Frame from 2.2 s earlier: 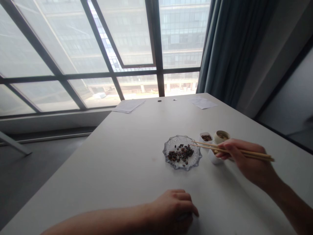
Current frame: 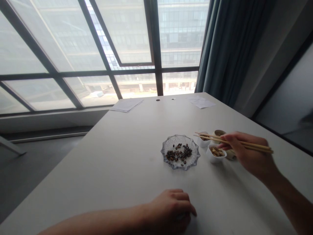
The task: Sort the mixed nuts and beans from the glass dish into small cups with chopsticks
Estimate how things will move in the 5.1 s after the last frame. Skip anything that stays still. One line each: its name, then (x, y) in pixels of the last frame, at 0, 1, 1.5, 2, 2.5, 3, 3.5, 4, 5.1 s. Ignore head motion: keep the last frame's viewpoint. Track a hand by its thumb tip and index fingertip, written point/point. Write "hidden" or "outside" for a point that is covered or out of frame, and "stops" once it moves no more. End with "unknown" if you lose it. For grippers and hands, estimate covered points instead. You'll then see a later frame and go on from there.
pair of wooden chopsticks: (231, 142) (236, 138) (194, 151) (220, 142) (216, 147) (196, 150) (202, 147) (240, 141) (200, 153)
right hand: (222, 136)/(219, 140) (232, 129)/(229, 135) (188, 149)/(190, 158) (215, 134)/(212, 138) (210, 143)/(208, 148) (193, 147)/(192, 152) (200, 142)/(197, 147) (230, 133)/(226, 137) (195, 149)/(195, 157)

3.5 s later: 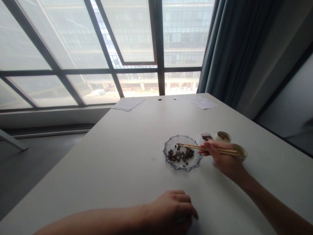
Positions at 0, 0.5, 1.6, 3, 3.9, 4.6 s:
pair of wooden chopsticks: (206, 149) (245, 143) (204, 155) (223, 157) (239, 142) (198, 154)
right hand: (204, 143)/(200, 148) (236, 135)/(230, 139) (198, 150)/(198, 158) (219, 147)/(215, 153) (237, 133)/(233, 137) (190, 147)/(190, 156)

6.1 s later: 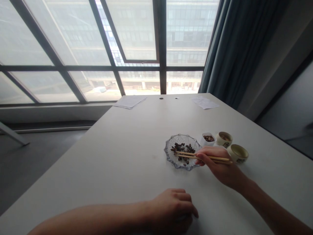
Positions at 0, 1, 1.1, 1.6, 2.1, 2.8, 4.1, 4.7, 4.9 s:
pair of wooden chopsticks: (202, 157) (224, 146) (205, 151) (202, 150) (230, 145) (199, 154) (256, 149) (219, 159) (219, 160)
right hand: (198, 152)/(197, 163) (218, 138)/(213, 142) (203, 146)/(198, 151) (196, 146)/(194, 153) (228, 136)/(223, 140) (196, 150)/(195, 158) (255, 139)/(246, 142) (217, 154)/(212, 161) (216, 154)/(212, 163)

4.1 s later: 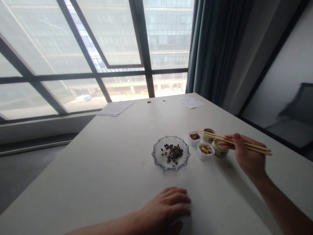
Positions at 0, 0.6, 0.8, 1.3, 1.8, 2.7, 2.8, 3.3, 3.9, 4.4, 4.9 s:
pair of wooden chopsticks: (232, 142) (202, 156) (202, 157) (258, 148) (237, 155) (213, 155) (209, 155) (201, 156) (203, 157) (261, 153) (268, 156)
right hand: (230, 133)/(224, 137) (199, 152)/(197, 159) (198, 151)/(197, 161) (254, 136)/(249, 140) (234, 146)/(228, 150) (208, 148)/(204, 154) (204, 150)/(203, 158) (195, 151)/(195, 160) (201, 152)/(200, 161) (256, 141)/(253, 147) (262, 146)/(258, 150)

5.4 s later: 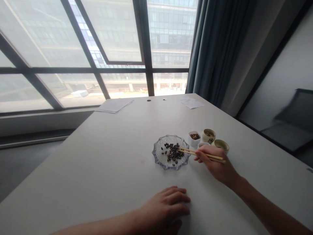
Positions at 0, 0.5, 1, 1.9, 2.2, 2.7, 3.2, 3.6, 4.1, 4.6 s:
pair of wooden chopsticks: (202, 155) (233, 155) (266, 161) (206, 157) (202, 157) (257, 154) (261, 158) (204, 155) (202, 154) (205, 152)
left hand: (182, 226)/(191, 218) (180, 225)/(190, 218) (177, 222)/(190, 218) (182, 224)/(189, 217) stops
right hand: (196, 151)/(196, 159) (226, 148)/(221, 150) (262, 151)/(254, 154) (200, 151)/(199, 161) (198, 151)/(195, 159) (253, 144)/(246, 147) (253, 148)/(247, 151) (195, 152)/(198, 162) (194, 150)/(197, 161) (198, 147)/(198, 156)

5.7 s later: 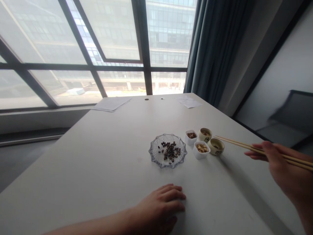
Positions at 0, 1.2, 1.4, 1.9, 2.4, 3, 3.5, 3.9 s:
pair of wooden chopsticks: (263, 152) (261, 156) (263, 157) (201, 155) (201, 152) (264, 155) (203, 152) (199, 150)
right hand: (255, 142)/(252, 145) (258, 146)/(252, 149) (257, 146)/(252, 149) (197, 151)/(196, 160) (199, 147)/(196, 152) (260, 148)/(257, 149) (196, 149)/(198, 159) (192, 146)/(195, 157)

